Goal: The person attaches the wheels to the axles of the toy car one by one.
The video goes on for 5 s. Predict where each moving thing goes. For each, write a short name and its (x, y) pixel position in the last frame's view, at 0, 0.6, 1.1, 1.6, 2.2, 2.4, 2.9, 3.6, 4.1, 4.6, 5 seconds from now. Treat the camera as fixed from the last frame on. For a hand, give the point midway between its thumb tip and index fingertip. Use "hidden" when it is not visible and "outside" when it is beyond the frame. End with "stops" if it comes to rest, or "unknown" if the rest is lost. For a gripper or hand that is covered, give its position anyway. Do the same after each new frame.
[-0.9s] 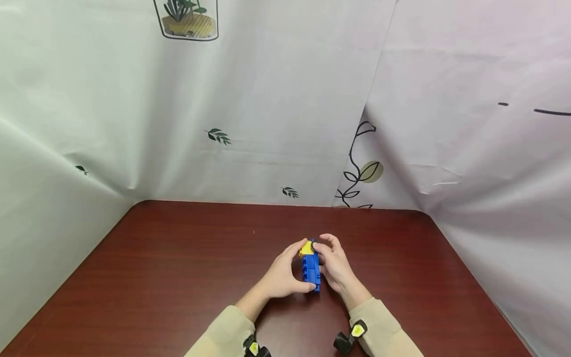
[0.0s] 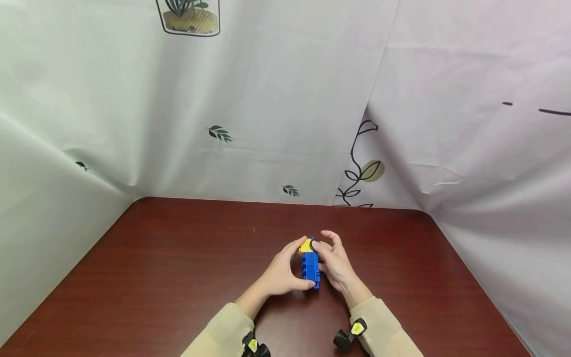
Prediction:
blue and yellow toy car: (310, 263) (304, 256) (300, 255) (300, 256) (300, 256) (300, 255) (299, 255) (298, 253) stops
black toy wheel: (313, 243) (308, 239) (303, 238) (303, 240) (303, 240) (302, 239) (302, 240) (301, 237) stops
black toy wheel: hidden hidden (325, 264) (325, 264) (324, 263) (325, 263) (324, 259) (321, 249) (315, 249) (310, 249) (305, 251)
left hand: (308, 262) (301, 255) (296, 253) (295, 254) (295, 255) (295, 254) (294, 254) (294, 252) stops
right hand: (314, 239) (312, 240) (319, 244) (319, 257) (316, 266) (317, 267) (318, 262) (314, 251) (311, 251) (309, 252) (305, 255)

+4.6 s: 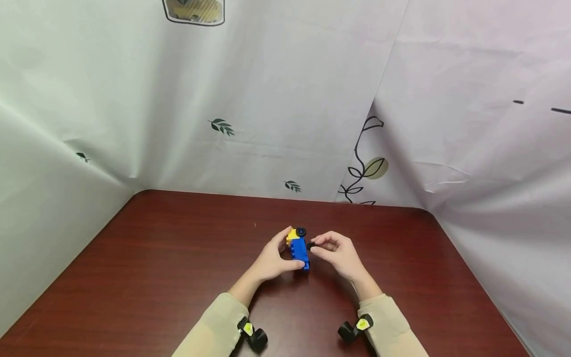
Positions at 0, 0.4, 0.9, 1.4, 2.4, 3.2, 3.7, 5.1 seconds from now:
blue and yellow toy car: (299, 247) (298, 246) (298, 246) (298, 246) (299, 246) (298, 243) (294, 239) (299, 234)
left hand: (293, 245) (293, 245) (292, 245) (295, 245) (296, 245) (294, 244) (288, 238) (281, 234)
right hand: (311, 249) (307, 252) (303, 252) (300, 249) (297, 247) (304, 241) (299, 249) (315, 237)

